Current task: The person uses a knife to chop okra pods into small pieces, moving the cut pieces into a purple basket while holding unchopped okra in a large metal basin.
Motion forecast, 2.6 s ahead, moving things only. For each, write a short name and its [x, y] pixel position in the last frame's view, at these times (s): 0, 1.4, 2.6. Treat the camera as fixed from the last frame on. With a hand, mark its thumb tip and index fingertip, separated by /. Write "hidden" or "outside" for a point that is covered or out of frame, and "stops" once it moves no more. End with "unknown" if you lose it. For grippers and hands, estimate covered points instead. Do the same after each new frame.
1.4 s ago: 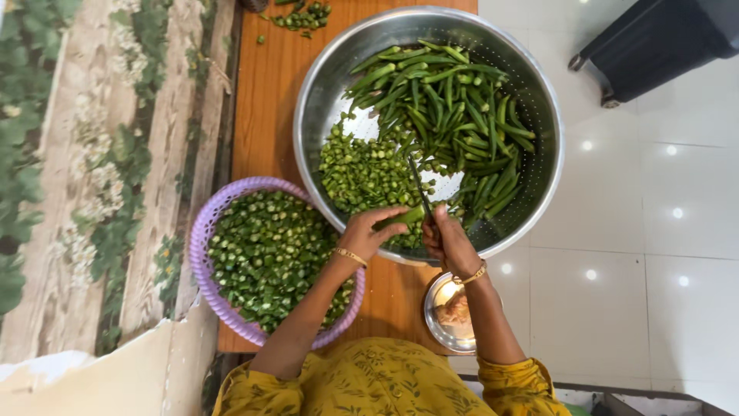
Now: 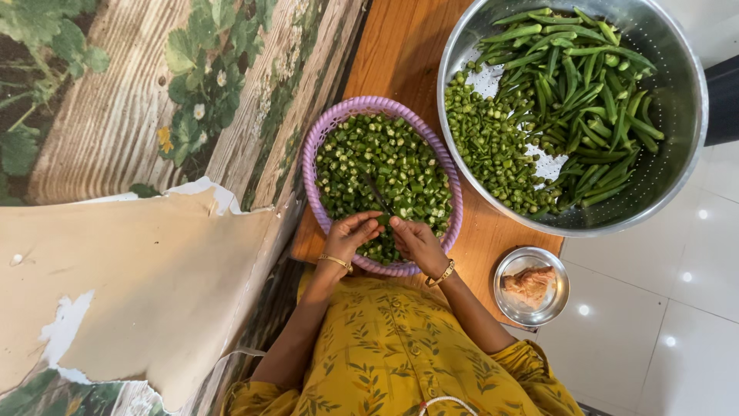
dark-bladed kitchen knife: [380, 205] [528, 222] [657, 231]
left hand: [375, 224]/[380, 214] [457, 178]/[459, 169] [559, 191]/[555, 175]
right hand: [396, 220]/[406, 242] [549, 221]/[522, 244] [655, 245]/[624, 259]

